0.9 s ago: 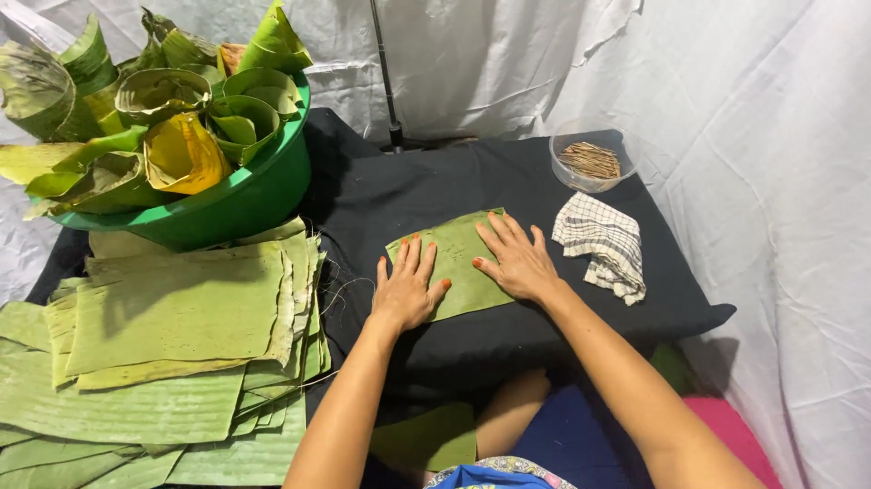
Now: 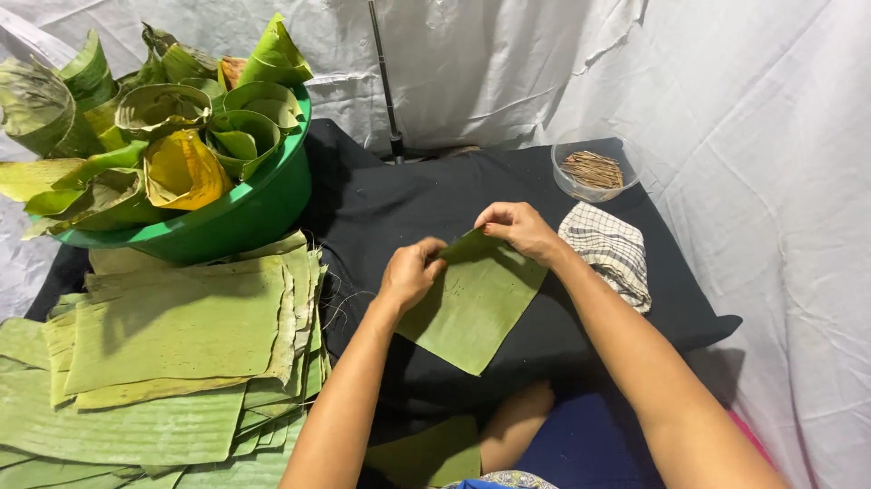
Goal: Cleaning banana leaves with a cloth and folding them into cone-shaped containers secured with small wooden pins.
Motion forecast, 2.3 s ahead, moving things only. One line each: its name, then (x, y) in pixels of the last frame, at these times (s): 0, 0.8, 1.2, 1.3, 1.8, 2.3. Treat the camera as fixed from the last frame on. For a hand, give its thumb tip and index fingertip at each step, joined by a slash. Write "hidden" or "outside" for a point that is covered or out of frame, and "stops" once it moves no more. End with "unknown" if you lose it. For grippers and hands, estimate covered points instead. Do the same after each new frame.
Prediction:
small rectangular banana leaf piece: (470, 299) (467, 289) (468, 285) (467, 285) (457, 269) (458, 267)
left hand: (442, 269)/(444, 250) (432, 260)/(449, 237) (428, 264)/(440, 235) (436, 261)/(440, 238) (422, 244)/(425, 226) (423, 245)/(426, 227)
right hand: (485, 233)/(475, 225) (472, 236)/(473, 237) (479, 246)/(479, 238) (479, 247)/(479, 239) (476, 229)/(519, 201) (473, 239)/(483, 221)

